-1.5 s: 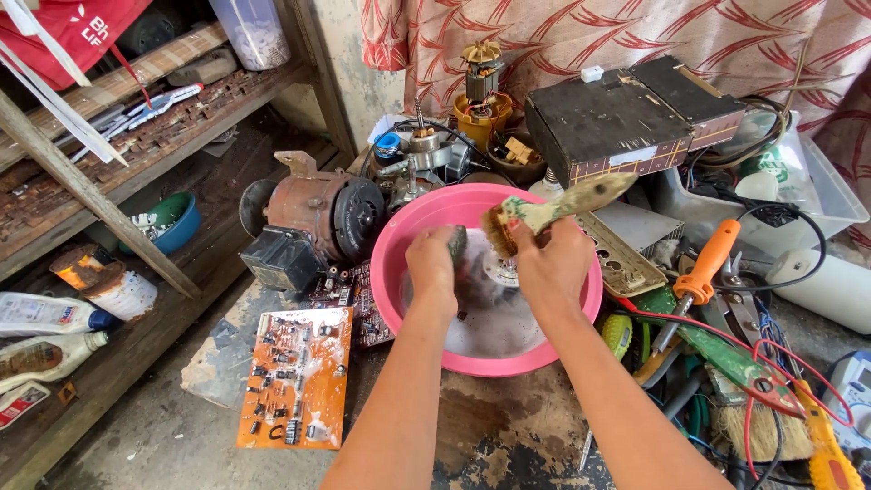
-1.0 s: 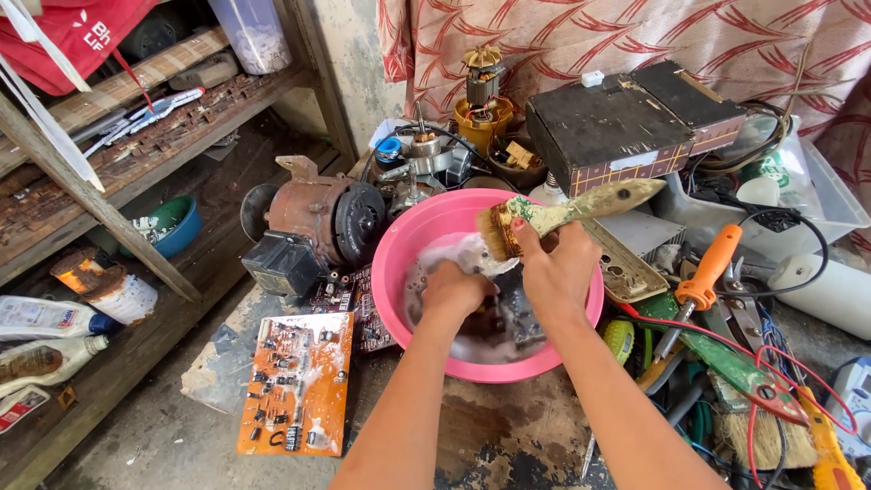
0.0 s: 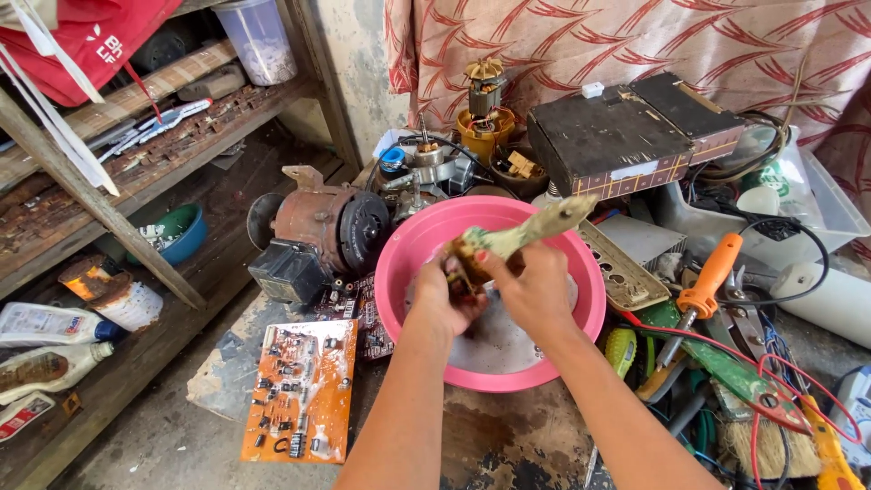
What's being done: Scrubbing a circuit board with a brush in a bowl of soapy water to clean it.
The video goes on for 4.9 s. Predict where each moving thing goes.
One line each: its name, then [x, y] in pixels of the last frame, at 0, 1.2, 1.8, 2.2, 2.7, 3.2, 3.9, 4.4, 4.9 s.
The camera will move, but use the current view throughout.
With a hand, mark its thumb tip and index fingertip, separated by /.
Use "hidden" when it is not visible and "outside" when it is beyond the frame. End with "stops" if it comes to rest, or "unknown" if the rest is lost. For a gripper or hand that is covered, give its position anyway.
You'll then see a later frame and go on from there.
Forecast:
worn paintbrush with pale green handle: [517, 237] [548, 225] [550, 225] [571, 230] [560, 229] [566, 227] [553, 228] [531, 229] [562, 228]
small circuit board with yellow transformer: [457, 278] [481, 273] hidden hidden hidden [354, 319] stops
small round white plate: [494, 265] [494, 265] [494, 265] [494, 265] [494, 265] [481, 256] [468, 247] [463, 273] [468, 278]
left hand: [443, 251]/[458, 266] [476, 268]/[467, 256] [468, 287]/[466, 271] [414, 237]/[406, 219] [364, 337]/[369, 309] [489, 343]/[477, 279] [471, 266]/[471, 251] [447, 237]/[479, 263] [459, 243]/[496, 271]
right hand: [491, 247]/[512, 269] [517, 243]/[529, 247] [521, 240]/[535, 257] [540, 245]/[549, 259] [519, 236]/[550, 273] [539, 232]/[547, 283] [513, 243]/[526, 255] [500, 248]/[510, 251] [520, 239]/[528, 246]

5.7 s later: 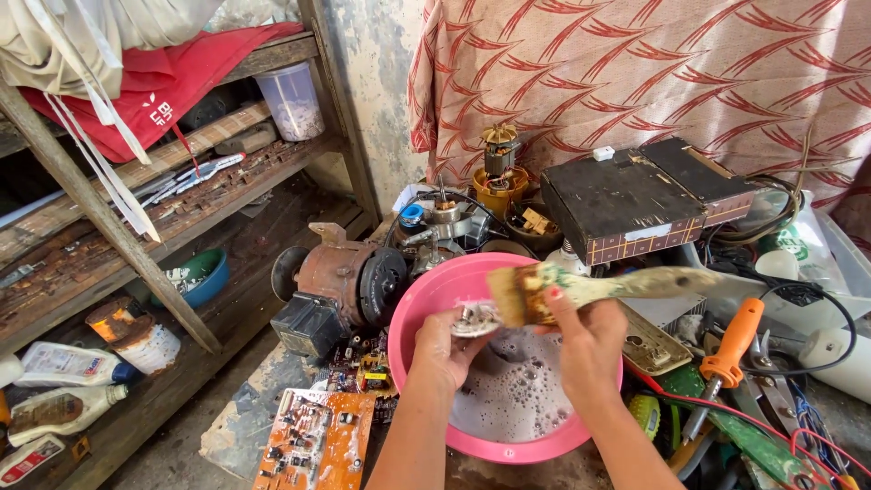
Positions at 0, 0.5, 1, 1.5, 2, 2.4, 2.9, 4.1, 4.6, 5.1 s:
worn paintbrush with pale green handle: [592, 289] [564, 287] [537, 296] [541, 291] [577, 285] [576, 285] [534, 293] [577, 286] [588, 284] [588, 285]
small round white plate: [476, 320] [480, 340] [475, 346] [474, 334] [472, 335] [476, 341] [478, 348] hidden hidden [512, 366]
left hand: [463, 313]/[464, 306] [467, 295]/[489, 308] [449, 287]/[488, 310] [440, 291]/[482, 309] [438, 291]/[485, 308] [451, 293]/[494, 318] [453, 294]/[483, 313] [518, 352]/[498, 324] [506, 333]/[505, 325] [505, 325]/[494, 326]
right hand: [546, 294]/[551, 305] [521, 298]/[530, 302] [504, 309]/[515, 310] [511, 312]/[524, 321] [532, 298]/[538, 303] [529, 297]/[535, 303] [512, 313]/[522, 307] [544, 300]/[553, 300] [551, 293]/[562, 287] [549, 294]/[558, 294]

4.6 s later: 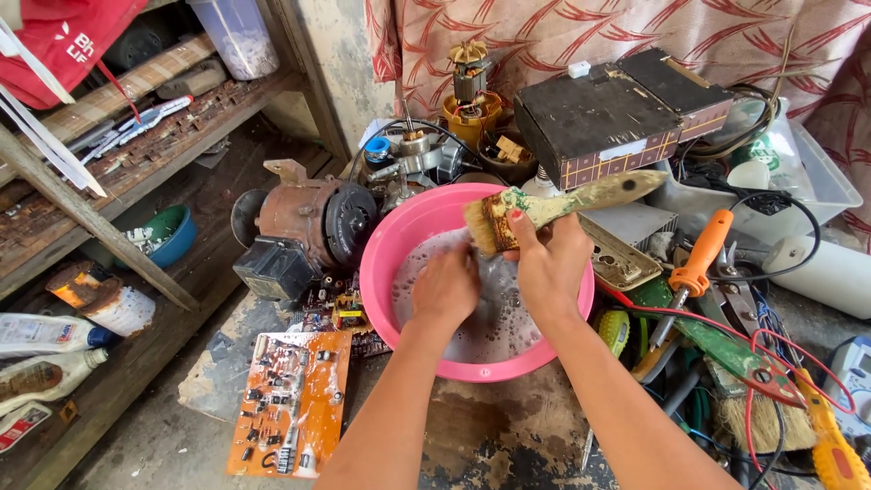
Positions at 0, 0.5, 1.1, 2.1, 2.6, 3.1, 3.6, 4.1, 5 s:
worn paintbrush with pale green handle: [558, 206] [558, 207] [560, 207] [542, 206] [522, 216] [528, 213] [542, 210] [561, 204] [572, 235]
black grinding disc: hidden [482, 248] [485, 249] [460, 258] [459, 261] [461, 264] [443, 255] [437, 243] [327, 331]
left hand: [478, 263]/[478, 257] [477, 256]/[467, 258] [477, 264]/[461, 258] [445, 243]/[452, 243] [467, 256]/[458, 248] [466, 264]/[454, 256] [445, 264]/[419, 257] [443, 250]/[424, 243] [330, 339]/[291, 332]
right hand: [521, 218]/[532, 212] [519, 220]/[529, 219] [522, 220]/[540, 230] [505, 226]/[511, 221] [498, 232]/[507, 234] [503, 235]/[518, 231] [509, 232]/[527, 236] [525, 221]/[540, 223] [536, 245]/[569, 276]

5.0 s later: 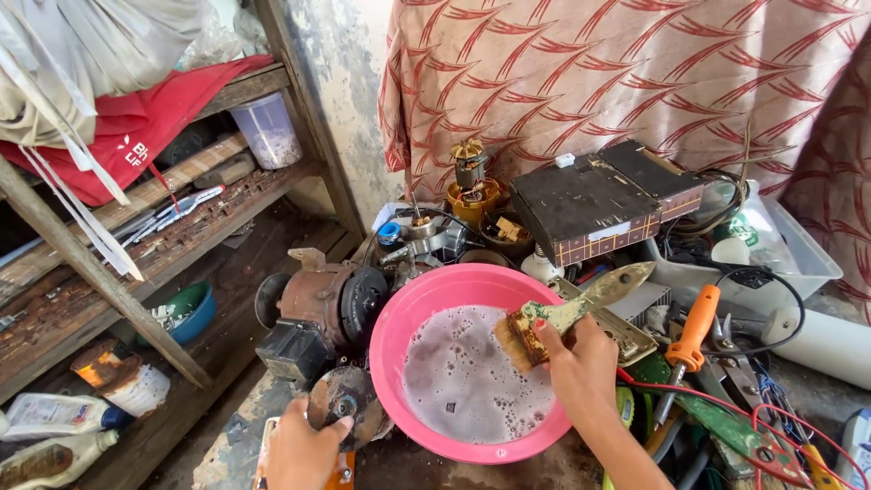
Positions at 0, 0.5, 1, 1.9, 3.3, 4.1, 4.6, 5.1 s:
worn paintbrush with pale green handle: [572, 310] [567, 317] [558, 308] [550, 331] [525, 293] [507, 303] [522, 301] [548, 294]
dark circuit board with green underside: hidden hidden hidden hidden [480, 360] [467, 376] [473, 360] [472, 355]
right hand: [539, 320]/[572, 349] [537, 320]/[562, 349] [524, 308]/[551, 340] [526, 343]/[554, 368] [509, 304]/[519, 301] [490, 319]/[508, 309] [498, 318]/[509, 309] [512, 311]/[521, 307]

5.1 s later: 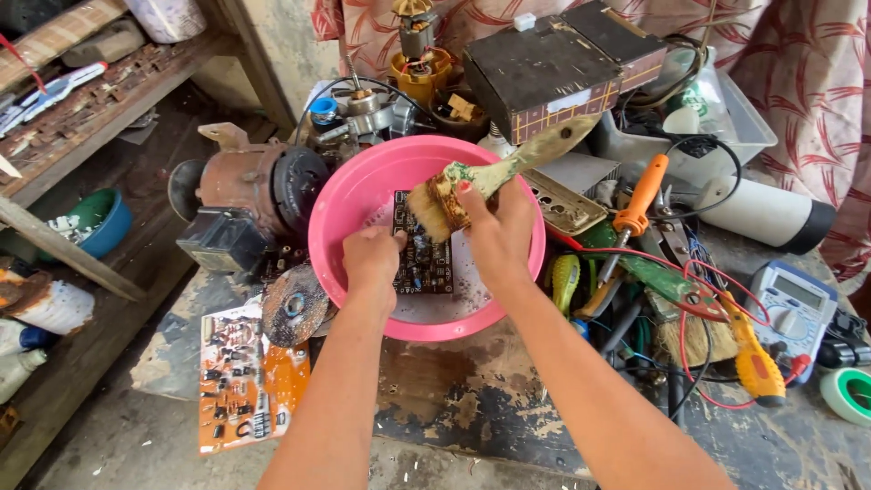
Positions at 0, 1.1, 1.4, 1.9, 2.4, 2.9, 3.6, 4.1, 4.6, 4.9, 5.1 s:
worn paintbrush with pale green handle: [501, 171] [480, 174] [491, 175] [491, 175] [489, 176] [491, 173] [463, 188] [460, 192] [462, 187] [479, 184] [464, 187]
left hand: [404, 235]/[393, 229] [392, 196]/[426, 228] [397, 199]/[432, 225] [416, 201]/[447, 236] [412, 206]/[443, 241] [404, 204]/[442, 240] [392, 206]/[424, 234] [393, 202]/[424, 230] [391, 204]/[423, 235] [388, 210]/[430, 243] [391, 205]/[425, 238]
right hand: [464, 191]/[472, 188] [455, 196]/[462, 185] [462, 189]/[474, 187] [462, 192]/[478, 182] [459, 198]/[471, 192] [459, 192]/[473, 184] [439, 200]/[440, 187] [438, 203]/[445, 196] [435, 204]/[443, 194] [451, 197]/[463, 194] [437, 200]/[444, 194]

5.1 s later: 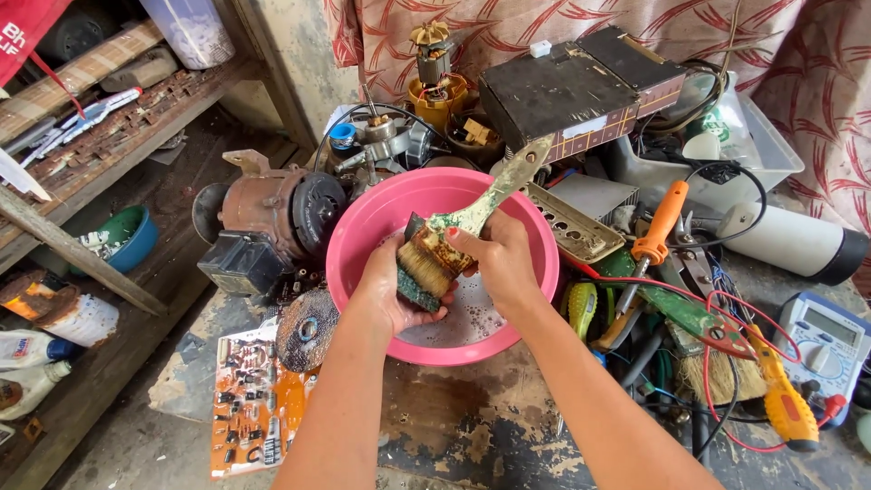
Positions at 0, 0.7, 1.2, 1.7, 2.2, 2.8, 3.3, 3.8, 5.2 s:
worn paintbrush with pale green handle: [476, 214] [530, 205] [496, 207] [481, 213] [482, 209] [459, 224] stops
dark circuit board with green underside: [422, 265] [427, 271] [432, 274] [449, 284] [434, 269] [427, 279] [426, 282] [425, 282] [417, 279]
left hand: [405, 230]/[437, 262] [438, 271]/[404, 270] [444, 277]/[420, 259] [438, 287]/[431, 273] [409, 258]/[390, 267] [404, 269]/[386, 273] [397, 272]/[389, 274] [421, 272]/[391, 273] [408, 275]/[391, 270]
right hand: [449, 227]/[456, 220] [498, 219]/[510, 217] [467, 225]/[480, 221] [463, 232]/[477, 216] [460, 235]/[476, 232] [438, 246]/[451, 246] [442, 245]/[454, 232] [443, 242]/[463, 230] [446, 247]/[465, 259]

